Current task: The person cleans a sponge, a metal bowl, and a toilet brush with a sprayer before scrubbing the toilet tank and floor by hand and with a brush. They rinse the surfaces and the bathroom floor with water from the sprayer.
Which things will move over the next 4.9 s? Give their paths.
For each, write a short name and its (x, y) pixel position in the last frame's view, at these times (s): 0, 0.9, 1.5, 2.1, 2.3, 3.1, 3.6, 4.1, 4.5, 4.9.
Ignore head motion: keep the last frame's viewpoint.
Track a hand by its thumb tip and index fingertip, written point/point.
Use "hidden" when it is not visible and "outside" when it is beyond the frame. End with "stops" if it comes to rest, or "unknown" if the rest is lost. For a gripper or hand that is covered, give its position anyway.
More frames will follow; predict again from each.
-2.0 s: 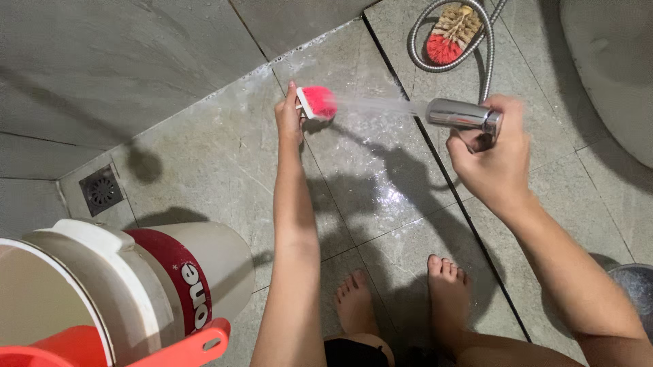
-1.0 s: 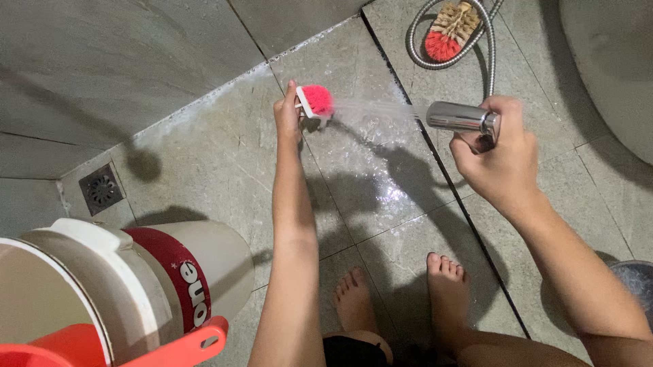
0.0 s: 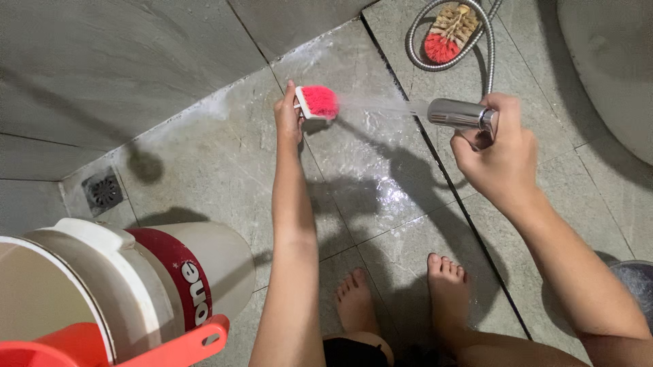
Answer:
chrome bidet sprayer with hose: (463, 115) (461, 117) (462, 118) (460, 115) (457, 123) (456, 122) (460, 123) (456, 126) (451, 124) (460, 127)
right hand: (465, 133)/(486, 103) (463, 133)/(485, 106) (464, 136)/(485, 107) (458, 132)/(485, 110) (454, 139)/(480, 112) (456, 138)/(478, 112) (456, 138)/(484, 115) (456, 143)/(475, 115) (454, 142)/(471, 112) (455, 142)/(480, 118)

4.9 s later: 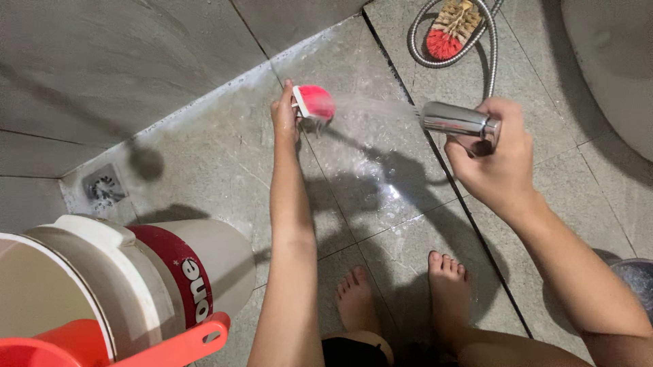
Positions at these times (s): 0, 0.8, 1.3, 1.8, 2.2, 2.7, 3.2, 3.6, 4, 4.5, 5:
pink scrub brush with white handle: (312, 102) (312, 103) (314, 103) (313, 99) (311, 99) (309, 95) (312, 96) (322, 100) (312, 104) (314, 87) (375, 10)
chrome bidet sprayer with hose: (461, 120) (456, 117) (457, 114) (474, 110) (482, 118) (504, 131) (499, 135) (493, 139) (484, 138) (486, 156) outside
left hand: (288, 81)/(299, 93) (289, 84)/(301, 94) (288, 82)/(300, 95) (283, 82)/(300, 87) (282, 81)/(298, 87) (280, 78)/(296, 84) (283, 78)/(299, 86) (296, 81)/(310, 93) (286, 85)/(303, 93) (286, 75)/(298, 84) (378, 17)/(367, 22)
right hand: (456, 136)/(482, 111) (456, 135)/(479, 107) (465, 130)/(478, 106) (462, 122)/(493, 105) (479, 135)/(494, 111) (506, 144)/(523, 124) (496, 139)/(516, 130) (482, 151)/(511, 139) (477, 149)/(504, 134) (483, 173)/(486, 157) (457, 233)/(466, 223)

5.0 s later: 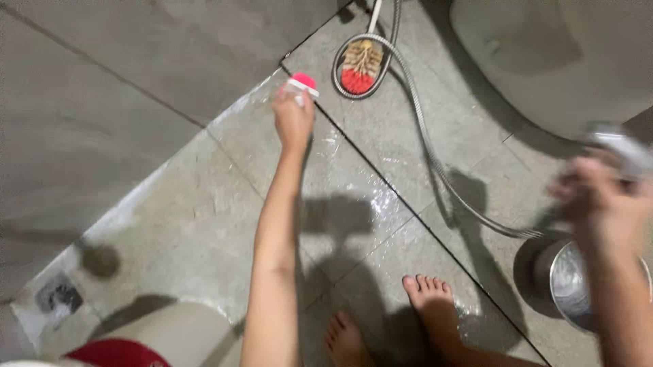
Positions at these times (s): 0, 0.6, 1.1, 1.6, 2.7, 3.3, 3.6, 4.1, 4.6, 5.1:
pink scrub brush with white handle: (302, 86) (303, 59) (332, 73) stops
chrome bidet sprayer with hose: (617, 148) hidden hidden hidden outside outside outside outside (643, 248) (641, 258)
toilet brush with red and tan bristles: (362, 61) (362, 61) (362, 61) (362, 61) (362, 61) (362, 61) (362, 61) (362, 61) (362, 90) (370, 78)
round metal bowl: (582, 285) (582, 285) (582, 285) (582, 285) (582, 285) (582, 285) (642, 307) (598, 236) (561, 242) (561, 242)
left hand: (306, 90)/(297, 94) (330, 60)/(317, 35) (407, 83)/(419, 82) (383, 132)/(387, 131) (386, 333)/(397, 322) (551, 259)/(537, 242) (559, 266)/(544, 264) (515, 219)/(509, 221) (389, 55)/(377, 51) (397, 45)/(393, 27)
right hand: (434, 258)/(437, 246) (406, 299)/(411, 301) (403, 301)/(411, 297) (404, 311)/(400, 302) (412, 311)/(411, 293) (424, 317)/(424, 309) (566, 345)/(573, 340) outside (602, 257)/(629, 251) (591, 264)/(608, 254)

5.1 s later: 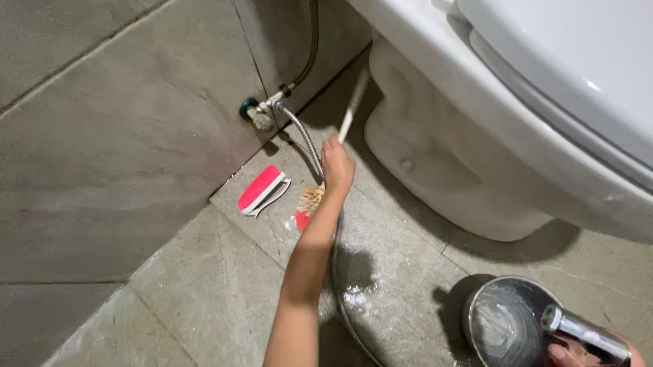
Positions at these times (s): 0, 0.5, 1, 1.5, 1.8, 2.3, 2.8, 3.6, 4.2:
chrome bidet sprayer with hose: (586, 335) (579, 336) (567, 344) (568, 343) (538, 331) (362, 358) outside outside outside
toilet brush with red and tan bristles: (319, 189) (311, 123) (291, 108) (290, 96) (331, 144) stops
left hand: (340, 150)/(335, 137) (310, 121)/(307, 115) (276, 84)/(272, 87) (260, 73)/(238, 73) (309, 163)/(293, 154) (252, 302)/(261, 307) (305, 294)/(308, 296) (401, 261)/(410, 257) (383, 275)/(399, 269)
right hand: (548, 346)/(560, 332) (532, 349)/(540, 336) (531, 349)/(539, 334) (538, 356)/(547, 340) (512, 351)/(530, 330) outside/(371, 350) outside outside outside

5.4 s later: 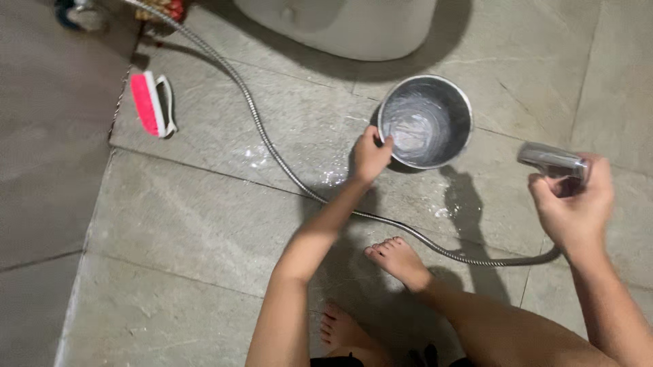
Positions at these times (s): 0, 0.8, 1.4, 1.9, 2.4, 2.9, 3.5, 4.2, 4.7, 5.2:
chrome bidet sprayer with hose: (554, 161) (559, 143) (518, 167) (532, 144) (552, 149) outside outside hidden hidden hidden
round metal bowl: (424, 121) (412, 119) (414, 119) (410, 120) (408, 118) (380, 97) (169, 58) hidden hidden hidden
left hand: (393, 137)/(380, 138) (376, 135)/(370, 143) (369, 135)/(374, 140) (366, 137)/(371, 141) (375, 140)/(364, 133) (348, 129)/(339, 104) (143, 166)/(106, 124) unknown
right hand: (538, 177)/(563, 174) (557, 164)/(579, 149) (517, 186)/(533, 162) (531, 159)/(549, 142) (547, 170)/(570, 145) (638, 168)/(636, 179) outside unknown

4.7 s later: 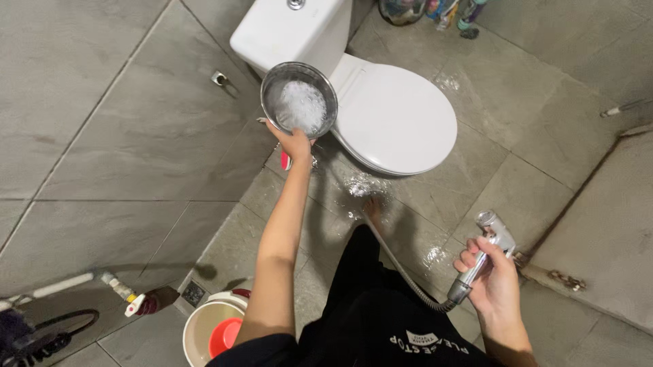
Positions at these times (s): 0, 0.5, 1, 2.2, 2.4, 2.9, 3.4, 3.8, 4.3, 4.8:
chrome bidet sprayer with hose: (492, 241) (519, 175) (538, 120) (579, 47) (576, 45) (574, 40) (567, 38) (564, 29) (552, 35) (559, 45)
round metal bowl: (299, 101) (327, 89) (333, 97) (342, 53) (342, 52) (342, 39) (355, 45) (376, 61) outside outside
left hand: (298, 130)/(267, 121) (332, 119)/(302, 109) (340, 122)/(309, 117) (351, 79)/(321, 73) (352, 82)/(323, 73) (351, 70)/(324, 53) (359, 78)/(335, 57) (374, 92)/(353, 68) (331, 28)/(300, 6) (290, 17)/outside
right hand: (482, 241)/(483, 237) (506, 179)/(508, 174) (527, 122)/(527, 123) (568, 57)/(565, 55) (564, 53)/(561, 51) (562, 48)/(555, 44) (556, 46)/(549, 44) (552, 39)/(547, 34) (540, 46)/(535, 43) (546, 54)/(544, 55)

